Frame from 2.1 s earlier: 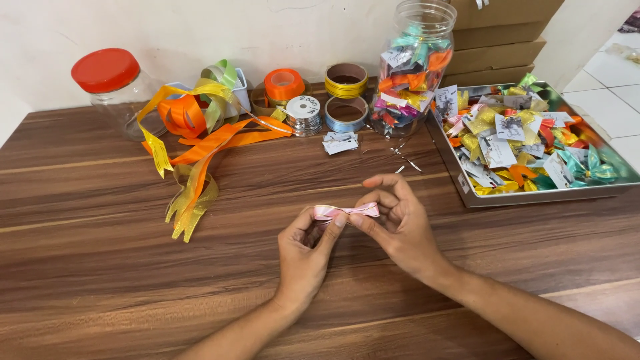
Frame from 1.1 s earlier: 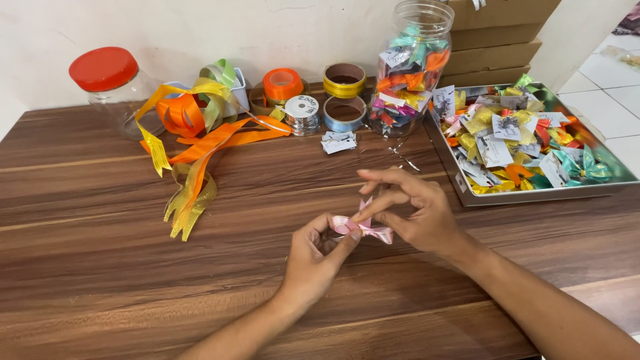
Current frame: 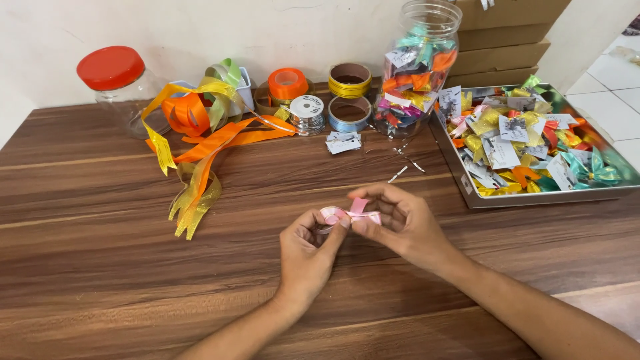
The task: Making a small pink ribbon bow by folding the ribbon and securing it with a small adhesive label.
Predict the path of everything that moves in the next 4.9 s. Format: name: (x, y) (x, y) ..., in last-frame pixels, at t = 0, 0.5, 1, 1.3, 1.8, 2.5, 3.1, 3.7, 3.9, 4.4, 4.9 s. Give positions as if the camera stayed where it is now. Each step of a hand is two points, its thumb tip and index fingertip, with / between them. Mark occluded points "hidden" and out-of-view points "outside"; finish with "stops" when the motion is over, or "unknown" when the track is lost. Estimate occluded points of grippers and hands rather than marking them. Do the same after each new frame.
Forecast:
pink ribbon bow: (350, 214) (352, 221) (348, 216) (351, 212) (351, 213) (359, 221) (351, 209) (354, 212) (356, 216) (342, 208) (333, 210)
left hand: (346, 219)/(344, 219) (354, 226)/(354, 228) (347, 221)/(345, 222) (347, 220)/(344, 219) (347, 220)/(341, 229) (361, 227)/(356, 224) (350, 211)/(344, 219) (352, 218)/(355, 226) (354, 222)/(354, 233) (340, 215)/(343, 225) (330, 214)/(334, 219)
right hand: (355, 228)/(350, 199) (360, 213)/(356, 209) (354, 226)/(348, 215) (353, 221)/(353, 202) (355, 218)/(380, 173) (363, 233)/(372, 173) (353, 248)/(356, 189) (357, 228)/(357, 196) (354, 229)/(365, 202) (350, 231)/(348, 223) (346, 242)/(349, 217)

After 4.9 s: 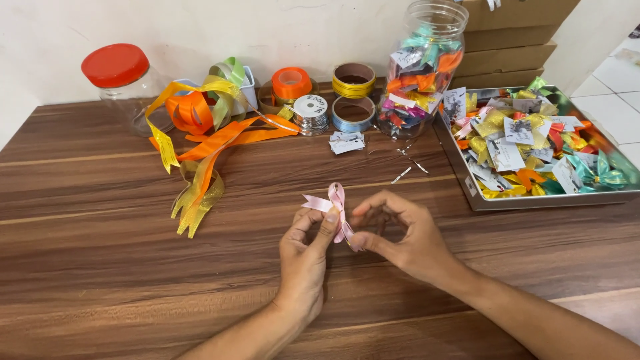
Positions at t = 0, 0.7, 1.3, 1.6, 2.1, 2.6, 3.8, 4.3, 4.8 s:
pink ribbon bow: (338, 211) (351, 217) (356, 220) (353, 218) (354, 219) (351, 220) (344, 217) (340, 209) (347, 211)
left hand: (335, 214)/(338, 220) (349, 220)/(354, 223) (354, 227)/(358, 232) (348, 226)/(350, 223) (349, 227)/(346, 218) (349, 225)/(344, 216) (349, 222)/(346, 214) (343, 214)/(340, 208) (347, 221)/(343, 216)
right hand: (351, 243)/(353, 218) (365, 221)/(365, 225) (352, 236)/(342, 216) (346, 235)/(362, 233) (346, 249)/(351, 222) (349, 252)/(358, 214) (356, 229)/(350, 217) (369, 241)/(353, 188) (355, 237)/(366, 212)

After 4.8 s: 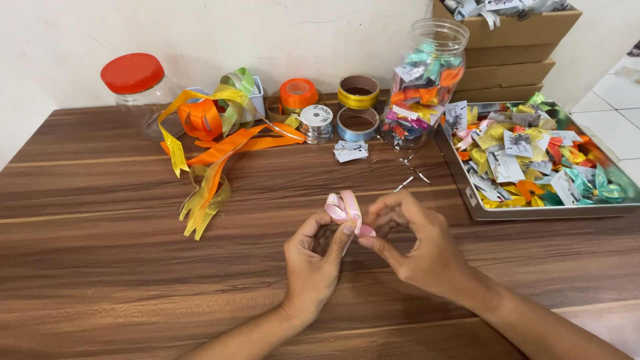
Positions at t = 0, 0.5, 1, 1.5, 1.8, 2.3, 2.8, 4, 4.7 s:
pink ribbon bow: (352, 217) (354, 225) (350, 228) (357, 223) (357, 223) (358, 223) (365, 227) (346, 228) (350, 224)
left hand: (352, 226)/(348, 222) (357, 229)/(357, 224) (353, 229)/(348, 224) (360, 228)/(358, 219) (360, 231)/(356, 224) (363, 223)/(359, 225) (376, 237)/(371, 221) (357, 226)/(355, 225) (346, 220)/(349, 217)
right hand: (360, 242)/(370, 218) (362, 238)/(354, 219) (355, 240)/(352, 221) (369, 235)/(357, 213) (362, 230)/(357, 223) (364, 229)/(364, 218) (368, 237)/(366, 213) (366, 230)/(364, 213) (381, 228)/(369, 197)

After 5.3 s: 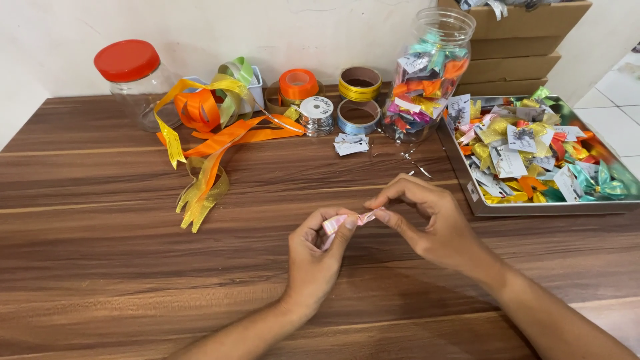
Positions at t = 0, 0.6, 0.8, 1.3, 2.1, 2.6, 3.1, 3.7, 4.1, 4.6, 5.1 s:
pink ribbon bow: (353, 220) (357, 218) (358, 221) (353, 219) (356, 222) (353, 218) (361, 223) (343, 217) (346, 219) (323, 194) (336, 204)
silver twist tie: (407, 177) (407, 177) (407, 177) (407, 177) (407, 177) (407, 177) (407, 177) (407, 177) (407, 177) (407, 177) (393, 179)
left hand: (353, 220)/(354, 217) (349, 219)/(350, 217) (354, 222)/(354, 220) (348, 219)/(351, 217) (364, 231)/(362, 219) (352, 222)/(354, 217) (360, 225)/(361, 224) (340, 218)/(342, 216) (345, 220)/(346, 218) (319, 198)/(321, 198) (337, 203)/(334, 201)
right hand: (376, 215)/(369, 208) (369, 234)/(360, 206) (369, 230)/(363, 223) (389, 215)/(368, 218) (373, 219)/(373, 218) (379, 215)/(367, 193) (369, 217)/(368, 218) (352, 241)/(361, 218) (354, 232)/(350, 217) (398, 170)/(395, 170) (400, 180)/(408, 176)

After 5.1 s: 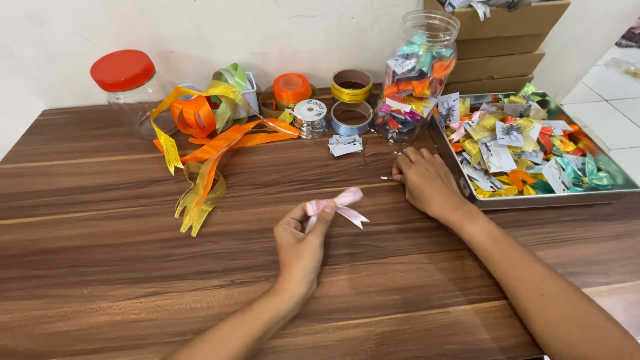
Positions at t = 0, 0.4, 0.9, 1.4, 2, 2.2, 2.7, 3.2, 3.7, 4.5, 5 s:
pink ribbon bow: (333, 204) (337, 205) (345, 211) (365, 225) (369, 230) (366, 229) (365, 230) (374, 235) (369, 232) (371, 232) (374, 235)
silver twist tie: (388, 178) (398, 161) hidden hidden hidden hidden hidden (382, 232) (370, 245) (361, 242) (367, 246)
left hand: (334, 203)/(330, 202) (336, 203)/(334, 203) (341, 213)/(341, 209) (362, 228)/(364, 222) (367, 231)/(366, 228) (364, 230)/(363, 229) (365, 231)/(365, 229) (371, 236)/(372, 234) (369, 234)/(371, 234) (368, 233)/(369, 231) (375, 239)/(373, 235)
right hand: (395, 179)/(402, 175) (409, 165)/(402, 158) (371, 200)/(368, 198) (367, 219)/(361, 210) (387, 216)/(374, 216) (381, 225)/(371, 207) (385, 223)/(375, 221) (379, 241)/(380, 220) (367, 240)/(372, 235) (376, 235)/(377, 225) (379, 241)/(378, 198)

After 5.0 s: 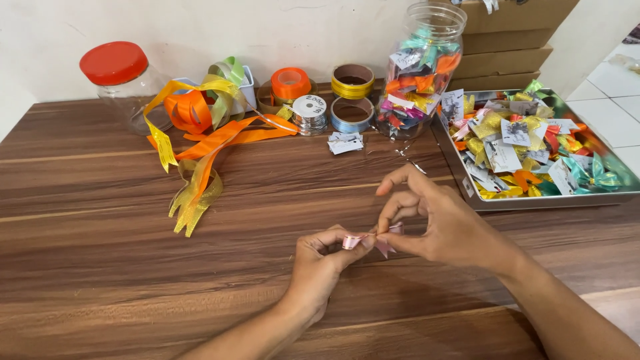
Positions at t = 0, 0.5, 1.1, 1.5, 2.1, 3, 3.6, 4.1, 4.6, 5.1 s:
pink ribbon bow: (373, 237) (370, 243) (358, 229) (351, 236) (350, 237) (356, 217) (363, 220) (367, 233) (361, 214) (363, 216)
silver twist tie: (366, 252) (370, 255) (363, 240) (364, 245) (361, 234) (356, 218) (362, 220) (366, 233) (373, 213) hidden
left hand: (374, 242)/(373, 237) (373, 241)/(373, 241) (359, 229)/(359, 226) (360, 232)/(361, 233) (363, 234)/(362, 230) (349, 222)/(355, 218) (359, 227)/(362, 221) (361, 244)/(369, 239) (357, 222)/(358, 213) (362, 223)/(362, 221)
right hand: (378, 244)/(379, 199) (371, 235)/(376, 200) (369, 226)/(362, 221) (368, 227)/(359, 226) (375, 227)/(363, 232) (362, 224)/(362, 222) (366, 220)/(367, 223) (370, 231)/(370, 235) (371, 242)/(373, 182) (367, 219)/(366, 212)

